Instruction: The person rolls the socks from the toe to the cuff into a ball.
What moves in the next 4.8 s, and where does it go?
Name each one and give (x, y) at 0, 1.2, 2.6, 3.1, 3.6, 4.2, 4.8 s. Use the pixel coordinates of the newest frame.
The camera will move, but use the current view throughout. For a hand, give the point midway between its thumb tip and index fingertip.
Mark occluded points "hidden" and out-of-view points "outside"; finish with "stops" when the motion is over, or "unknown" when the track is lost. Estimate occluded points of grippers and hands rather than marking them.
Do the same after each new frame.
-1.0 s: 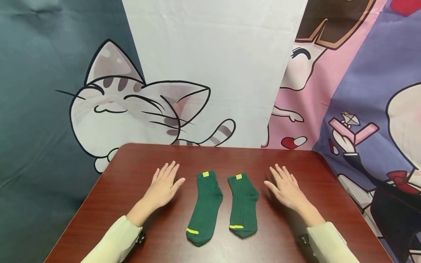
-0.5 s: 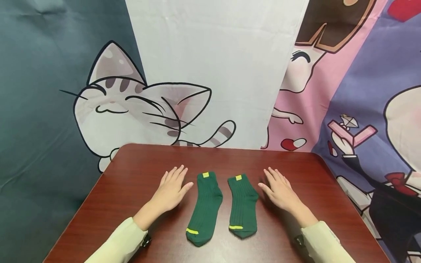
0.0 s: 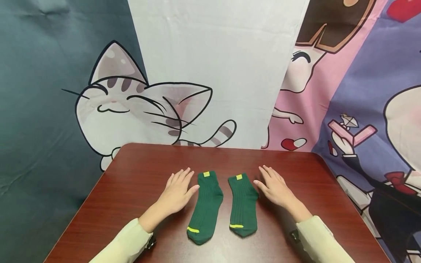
left hand: (195, 180) (211, 187) (228, 201) (231, 214) (233, 216) stops
right hand: (257, 176) (250, 176) (245, 181) (246, 183) (246, 184) (247, 185) (249, 182)

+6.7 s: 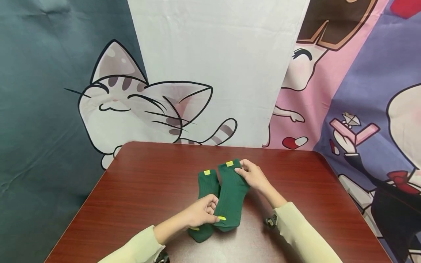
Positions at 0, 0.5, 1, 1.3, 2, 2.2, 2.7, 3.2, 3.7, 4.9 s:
green sock with yellow marks: (232, 194) (225, 195) (217, 196) (213, 197) (208, 199) (208, 200) (209, 202) stops
green sock with yellow marks: (208, 190) (208, 190) (208, 190) (208, 190) hidden hidden hidden hidden hidden (197, 199)
left hand: (218, 215) (209, 216) (201, 217) (197, 217) (192, 219) (192, 220) (195, 222) (195, 222) (198, 224) (194, 235)
right hand: (237, 170) (230, 170) (222, 171) (219, 172) (213, 174) (213, 175) (214, 178) (214, 179) (214, 186) (206, 235)

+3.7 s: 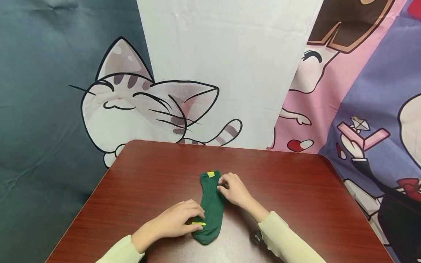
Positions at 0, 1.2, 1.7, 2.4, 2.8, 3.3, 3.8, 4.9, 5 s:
left hand: (202, 226) (198, 237) (199, 236) (198, 234) (201, 234) (201, 239) (201, 239) (201, 234) (201, 233)
right hand: (219, 188) (210, 238) (209, 241) (213, 236) (214, 235) (211, 237) (211, 241) (210, 234) (211, 234)

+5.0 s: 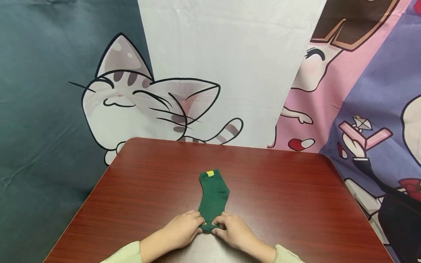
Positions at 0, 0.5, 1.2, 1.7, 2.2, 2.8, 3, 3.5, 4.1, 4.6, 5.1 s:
left hand: (201, 232) (202, 228) (203, 226) (202, 225) (202, 226) (203, 231) (203, 232) (204, 228) (205, 224) stops
right hand: (211, 232) (213, 231) (214, 227) (213, 225) (213, 231) (213, 234) (213, 233) (213, 232) (213, 227) (214, 224) (214, 223)

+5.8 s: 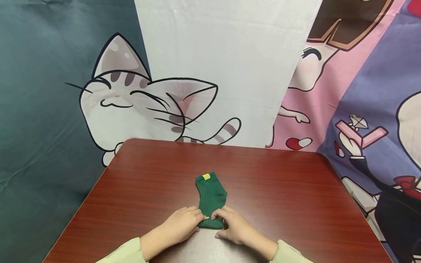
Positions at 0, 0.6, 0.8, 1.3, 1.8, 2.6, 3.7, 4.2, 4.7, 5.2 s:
left hand: (200, 227) (201, 222) (202, 221) (202, 218) (202, 218) (202, 225) (205, 219) stops
right hand: (213, 231) (213, 226) (213, 225) (214, 221) (213, 219) (214, 223) (214, 221) (215, 219) (215, 218) (218, 216)

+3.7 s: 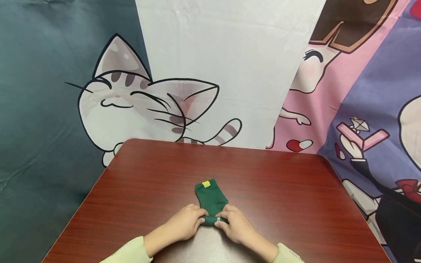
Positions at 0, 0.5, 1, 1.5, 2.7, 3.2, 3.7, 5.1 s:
right hand: (215, 223) (215, 221) (216, 219) (218, 218) (217, 222) (216, 220) (216, 217) (219, 213)

